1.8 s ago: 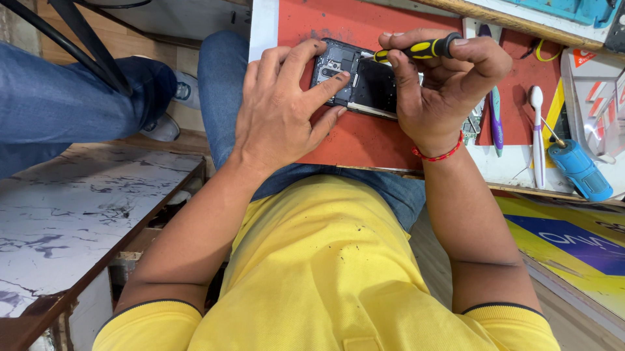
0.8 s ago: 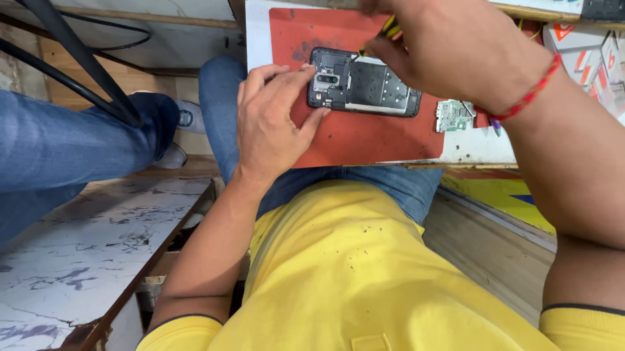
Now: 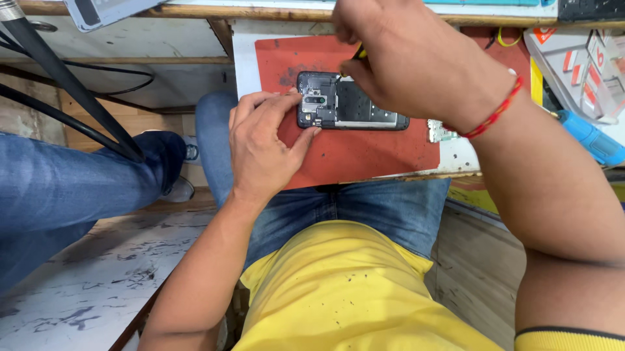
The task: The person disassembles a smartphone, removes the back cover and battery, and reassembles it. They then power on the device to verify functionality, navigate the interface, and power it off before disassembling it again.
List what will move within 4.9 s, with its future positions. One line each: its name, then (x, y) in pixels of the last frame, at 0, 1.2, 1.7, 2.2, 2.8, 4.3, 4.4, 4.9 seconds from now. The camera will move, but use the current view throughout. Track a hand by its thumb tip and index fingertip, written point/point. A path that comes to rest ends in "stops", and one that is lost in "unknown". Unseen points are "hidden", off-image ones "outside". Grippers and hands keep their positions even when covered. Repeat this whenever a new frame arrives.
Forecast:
yellow and black screwdriver: (361, 52) hidden hidden hidden (324, 115) (342, 84) (341, 84) (336, 89)
left hand: (314, 135)/(298, 99) (306, 138)/(293, 101) (319, 129)/(304, 91) (316, 133)/(299, 97) (312, 133)/(298, 93) (314, 144)/(302, 116) stops

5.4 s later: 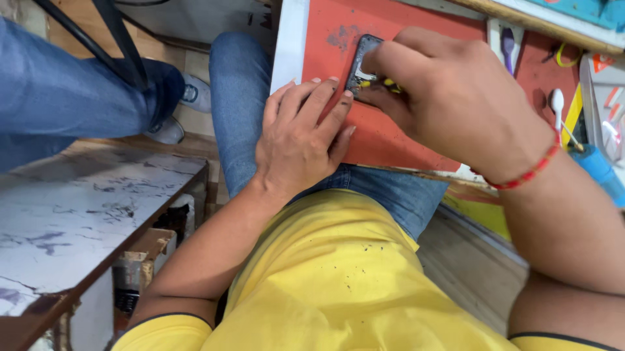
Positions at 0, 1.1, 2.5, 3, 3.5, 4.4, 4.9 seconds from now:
yellow and black screwdriver: (391, 84) (373, 80) hidden hidden hidden (425, 63) (459, 67)
left hand: (349, 129)/(347, 95) (351, 137)/(351, 96) (340, 140)/(337, 104) (342, 142)/(338, 104) (346, 142)/(339, 106) (340, 146)/(336, 106) (338, 147)/(335, 108)
right hand: (367, 87)/(394, 63) (371, 94)/(380, 71) unknown

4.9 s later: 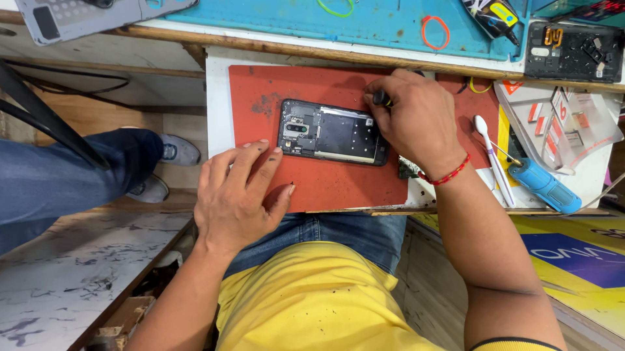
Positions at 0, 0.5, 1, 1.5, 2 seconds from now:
yellow and black screwdriver: (384, 99) (363, 110) (331, 156) (325, 171) (407, 175)
right hand: (371, 99)/(372, 96) (369, 105)/(365, 99) (332, 153)/(323, 144) (335, 162)/(316, 145) (390, 169)/(390, 141)

